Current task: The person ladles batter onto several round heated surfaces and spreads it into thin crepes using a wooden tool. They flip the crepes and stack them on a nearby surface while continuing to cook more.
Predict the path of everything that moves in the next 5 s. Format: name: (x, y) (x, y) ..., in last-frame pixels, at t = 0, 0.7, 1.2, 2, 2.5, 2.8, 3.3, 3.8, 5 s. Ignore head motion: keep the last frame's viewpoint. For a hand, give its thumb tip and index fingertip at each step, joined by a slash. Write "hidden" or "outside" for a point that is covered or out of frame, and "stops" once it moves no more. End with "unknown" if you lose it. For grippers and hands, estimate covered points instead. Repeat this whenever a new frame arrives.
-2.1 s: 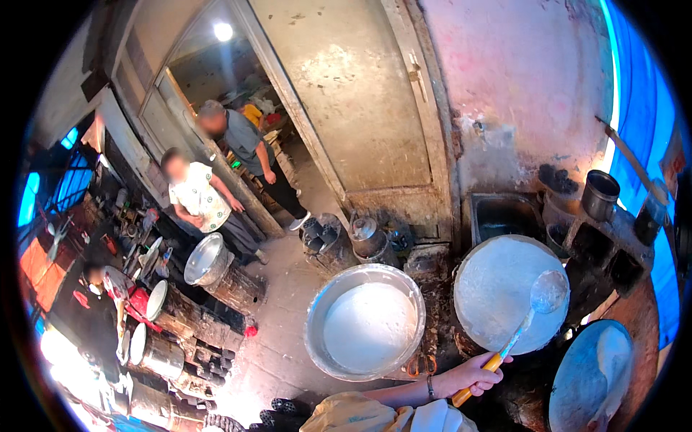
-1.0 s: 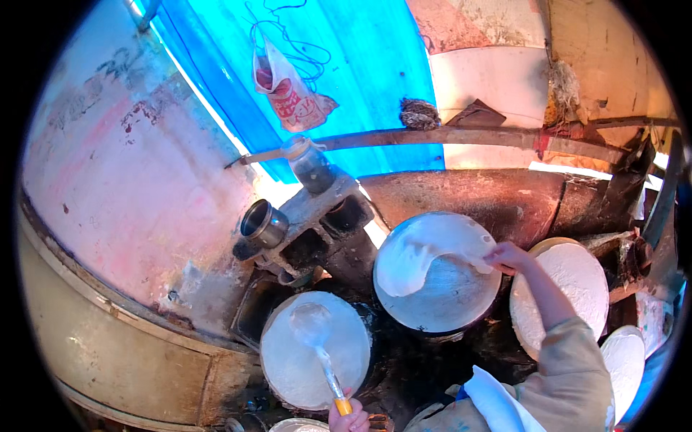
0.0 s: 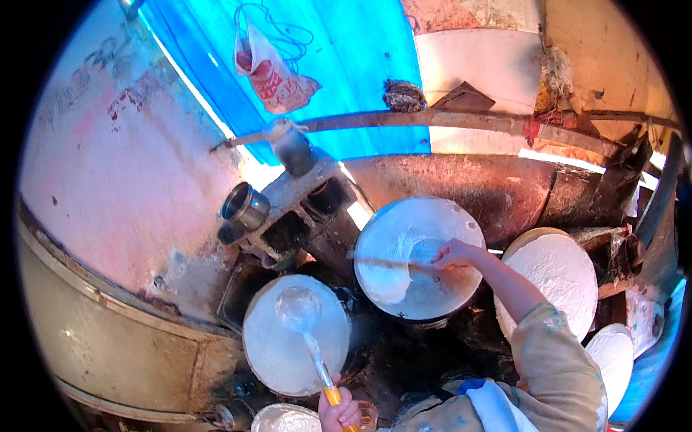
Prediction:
metal ladle with yellow handle: (313, 347) (301, 373) (291, 396) (329, 366) (364, 360) (366, 355) (403, 279) (389, 309) (326, 392)
long flat wooden spreader: (409, 266) (425, 294) (438, 320) (472, 293) (434, 296) (441, 321) (443, 307) (427, 301) (460, 315)
left hand: (332, 398)/(343, 404) (325, 421)/(320, 418) outside/(311, 422) (338, 412)/(343, 399) (360, 407)/(369, 400) (361, 405)/(365, 397) (416, 318)/(412, 305) (400, 326)/(399, 329) (336, 427)/outside
right hand: (438, 265)/(439, 265) (430, 306)/(425, 295) (432, 330)/(429, 330) (473, 311)/(473, 300) (436, 300)/(435, 293) (442, 324)/(441, 326) (467, 333)/(464, 333) (442, 317)/(435, 318) (452, 317)/(453, 311)

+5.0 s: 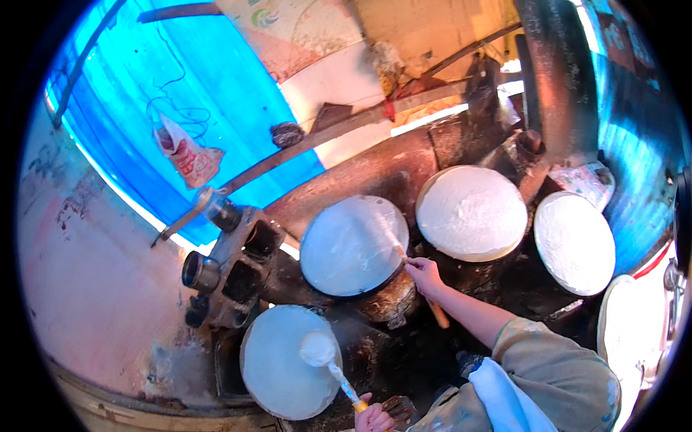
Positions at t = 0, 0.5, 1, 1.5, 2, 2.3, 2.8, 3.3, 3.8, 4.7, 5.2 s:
metal ladle with yellow handle: (337, 375) (348, 322) (537, 278) (548, 269) (603, 282) (635, 297) (630, 318) outside outside outside outside
long flat wooden spreader: (411, 266) (433, 320) (604, 305) (624, 283) hidden hidden hidden (575, 350) (489, 421) outside (470, 430)
left hand: (367, 403)/(368, 416) (375, 366)/(385, 371) (530, 321)/(538, 312) (540, 309)/(546, 303) (587, 312)/(594, 310) (624, 318)/(629, 319) (617, 349)/(623, 343) outside outside outside outside
right hand: (405, 270)/(403, 267) (454, 336)/(450, 326) (599, 322)/(602, 324) (623, 321)/(623, 322) unknown

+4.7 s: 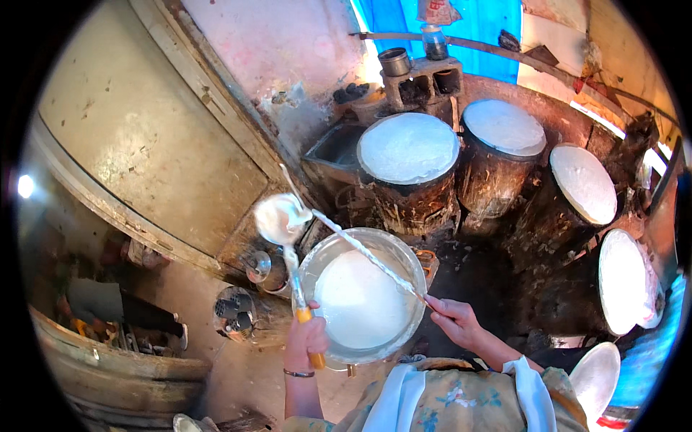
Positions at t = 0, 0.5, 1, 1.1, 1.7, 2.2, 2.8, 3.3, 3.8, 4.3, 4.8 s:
metal ladle with yellow handle: (292, 265) (455, 248) (602, 397) (590, 416) (605, 392) (596, 354) (619, 342) (623, 298) (630, 319) (625, 325) (614, 325)
long flat wooden spreader: (384, 268) (492, 275) (571, 420) outside (563, 420) (572, 416) (575, 408) (574, 420) (582, 406) (570, 404) (556, 422)
left hand: (316, 321)/(315, 306) (426, 305)/(436, 295) (579, 408)/(580, 401) (573, 422)/(576, 416) (589, 387)/(596, 387) (572, 363)/(580, 353) (590, 367)/(595, 359) (597, 338)/(601, 327) (600, 354)/(605, 343) (599, 359)/(603, 349) (589, 357)/(594, 347)
right hand: (431, 314)/(426, 296) (492, 321)/(499, 308) outside outside (555, 422)/(556, 421) (568, 419)/(566, 417) (561, 427)/(560, 426) outside (571, 427)/(570, 425) (562, 431)/(560, 430) outside

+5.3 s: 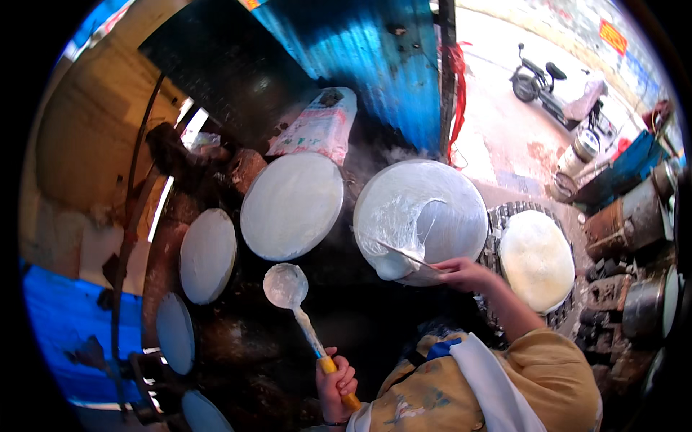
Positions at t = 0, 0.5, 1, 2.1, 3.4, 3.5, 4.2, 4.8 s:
metal ladle with yellow handle: (306, 327) (295, 387) (308, 369) (337, 341) (420, 274) (418, 275) (329, 296) (220, 373)
long flat wooden spreader: (422, 264) (449, 280) (467, 269) (472, 262) (431, 265) (428, 263) (453, 244) (395, 260)
left hand: (342, 369)/(334, 351) (333, 412)/(325, 398) (342, 403)/(338, 386) (364, 384)/(360, 363) (455, 299)/(451, 299) (451, 298)/(447, 298) (341, 322)/(349, 313) (237, 385)/(234, 381)
right hand: (440, 276)/(433, 268) (445, 290)/(443, 295) (462, 282)/(459, 288) (466, 271)/(467, 260) (447, 287)/(439, 283) (445, 284)/(437, 279) (474, 258)/(472, 254) (394, 271)/(393, 266)

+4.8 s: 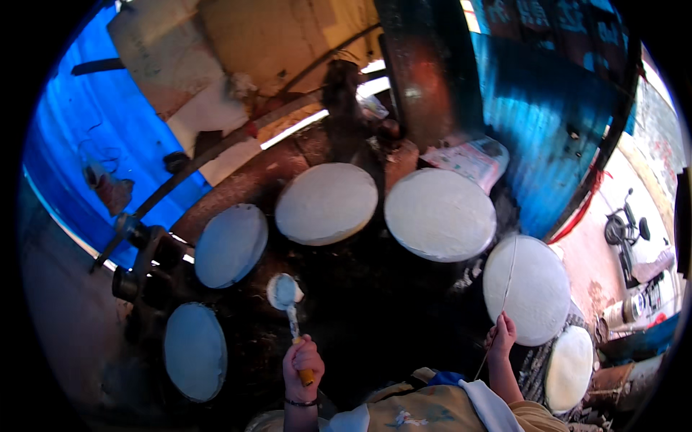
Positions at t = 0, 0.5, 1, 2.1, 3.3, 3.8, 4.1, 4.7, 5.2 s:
metal ladle with yellow handle: (293, 322) (239, 332) (228, 307) (319, 286) (296, 315) (307, 304) (294, 289) (314, 277) (306, 286)
long flat wooden spreader: (504, 308) (381, 258) (324, 255) (476, 307) (417, 276) (432, 302) (376, 220) (407, 171) (433, 204)
left hand: (303, 343)/(305, 338) (251, 350)/(250, 346) (251, 332)/(249, 328) (321, 318)/(325, 313) (307, 339)/(310, 335) (316, 329)/(319, 325) (315, 315)/(319, 310) (331, 306)/(331, 300) (321, 316)/(323, 310)
right hand: (499, 316)/(498, 312) (388, 275)/(381, 273) (335, 264)/(333, 270) (475, 324)/(472, 328) (427, 297)/(420, 297) (443, 324)/(445, 327) (386, 242)/(401, 240) (432, 200)/(433, 202) (429, 216)/(431, 215)

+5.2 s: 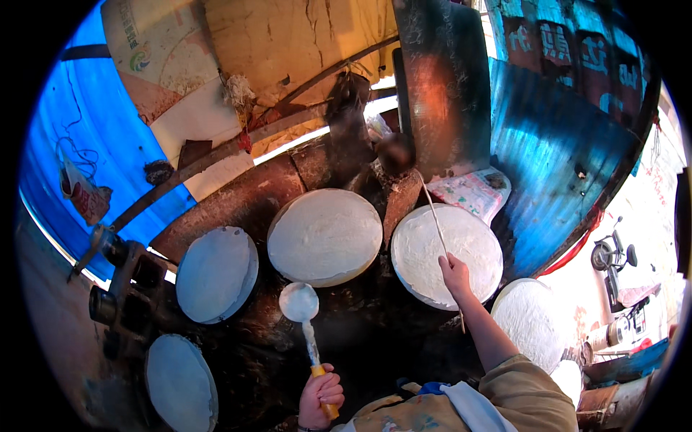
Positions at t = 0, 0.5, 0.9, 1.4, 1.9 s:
metal ladle with yellow handle: (310, 341) (245, 350) (248, 329) (183, 351) outside
long flat wooden spreader: (444, 248) (420, 290) (372, 326) (333, 307) (296, 307)
left hand: (327, 373)/(329, 368) (260, 374)/(262, 367) (272, 367)/(270, 359) (213, 363)/(210, 358) outside
right hand: (440, 261)/(441, 259) (432, 309)/(429, 295) (395, 342)/(386, 345) (351, 314)/(344, 319) (301, 312)/(299, 317)

